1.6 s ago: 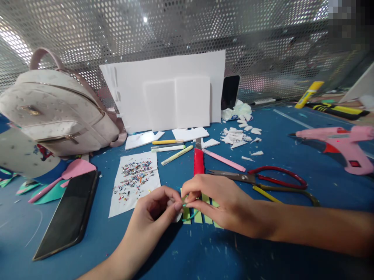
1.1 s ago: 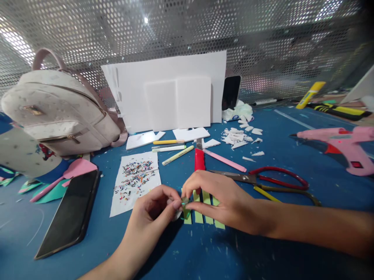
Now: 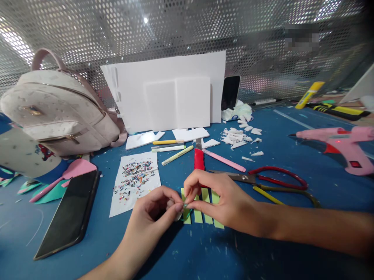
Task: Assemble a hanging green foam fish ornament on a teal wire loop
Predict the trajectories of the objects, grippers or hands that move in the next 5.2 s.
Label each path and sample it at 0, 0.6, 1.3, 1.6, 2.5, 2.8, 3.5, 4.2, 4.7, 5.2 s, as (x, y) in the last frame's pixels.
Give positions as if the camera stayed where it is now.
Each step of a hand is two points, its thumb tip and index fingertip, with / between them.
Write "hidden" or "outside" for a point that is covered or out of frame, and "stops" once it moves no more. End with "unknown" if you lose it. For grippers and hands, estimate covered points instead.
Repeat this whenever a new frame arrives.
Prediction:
teal wire loop: (185, 211) (186, 212) (189, 210) (187, 214) (190, 207) (188, 215) (197, 222) (206, 233) stops
red and yellow handled scissors: (257, 180) (257, 180) (257, 180) (257, 180) (257, 182) hidden hidden (232, 214) (231, 213) (242, 194)
small white tape strip: (179, 215) hidden hidden hidden (181, 212) (180, 221) (185, 229) hidden hidden (190, 238)
left hand: (185, 201)/(183, 210) (184, 201)/(183, 208) (186, 203)/(183, 203) (185, 201)/(183, 209) (182, 195)/(185, 196) (184, 201)/(188, 201) (183, 203)/(188, 213) (192, 220)/(197, 227) (192, 218)/(198, 231) (195, 217)/(199, 217)
right hand: (188, 204)/(187, 198) (188, 204)/(188, 203) (186, 200)/(186, 194) (189, 194)/(184, 186) (286, 189)/(288, 187) unknown

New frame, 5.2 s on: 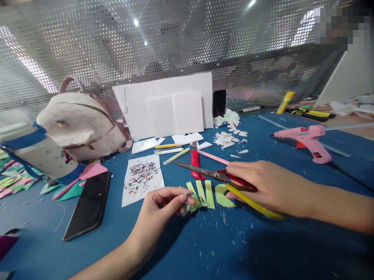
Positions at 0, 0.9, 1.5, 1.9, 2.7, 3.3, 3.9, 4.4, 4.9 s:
red and yellow handled scissors: (226, 178) (232, 186) (227, 194) (226, 195) (226, 194) (235, 191) (243, 200) (256, 204) (256, 205)
left hand: (190, 192)/(193, 194) (191, 199)/(188, 192) (191, 200)/(188, 195) (196, 203)/(191, 198) (195, 203)/(191, 198) (182, 189)/(185, 183) (209, 205)/(209, 214) (220, 198)/(221, 207) (224, 202)/(229, 208)
right hand: (224, 193)/(236, 188) (237, 200)/(245, 183) (235, 199)/(241, 184) (234, 198)/(239, 184) (233, 194)/(242, 184) (244, 193)/(249, 182) (250, 205)/(250, 185) (264, 213)/(263, 190) (262, 213)/(264, 191)

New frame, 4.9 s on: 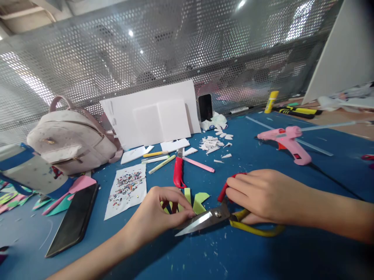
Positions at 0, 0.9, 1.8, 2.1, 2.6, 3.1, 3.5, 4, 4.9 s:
green foam fish: (186, 200) (186, 200) (186, 200) (186, 200) (186, 200) (159, 177) (176, 155) (165, 159) (161, 155)
teal wire loop: hidden hidden (155, 221) (155, 221) (148, 217) (146, 148) (153, 129) (151, 132) (149, 129)
red and yellow handled scissors: (223, 214) (233, 204) (236, 187) (249, 162) (244, 173) (228, 208) stops
left hand: (192, 213)/(197, 219) (208, 201)/(213, 207) (183, 146)/(189, 142) (150, 196)/(150, 199) (149, 212)/(148, 220) (145, 143)/(152, 147) (148, 125)/(150, 129) (146, 126)/(148, 130) (143, 127)/(147, 130)
right hand: (231, 221)/(236, 198) (238, 211)/(241, 193) (241, 191)/(248, 181) (257, 164)/(265, 164) (246, 171)/(251, 172) (146, 157)/(146, 151) (162, 135)/(159, 135) (158, 138)/(158, 135) (149, 128)/(152, 129)

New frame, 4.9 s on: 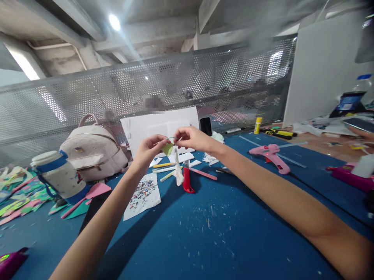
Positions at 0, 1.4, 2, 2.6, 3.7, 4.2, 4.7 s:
green foam fish: (177, 162) (176, 169) (181, 171) (173, 179) (173, 178) (167, 176) (212, 210)
teal wire loop: (171, 142) (174, 146) (163, 145) (169, 151) (169, 151) (154, 141) (169, 207)
left hand: (170, 140)/(170, 142) (169, 145)/(169, 144) (157, 141)/(156, 139) (168, 146)/(168, 138) (171, 145)/(169, 145) (151, 128)/(150, 131) (159, 201)/(157, 208)
right hand: (171, 141)/(171, 142) (178, 156)/(167, 149) (172, 158)/(172, 158) (168, 150)/(167, 149) (171, 147)/(170, 146) (171, 181)/(158, 173) (215, 213)/(198, 201)

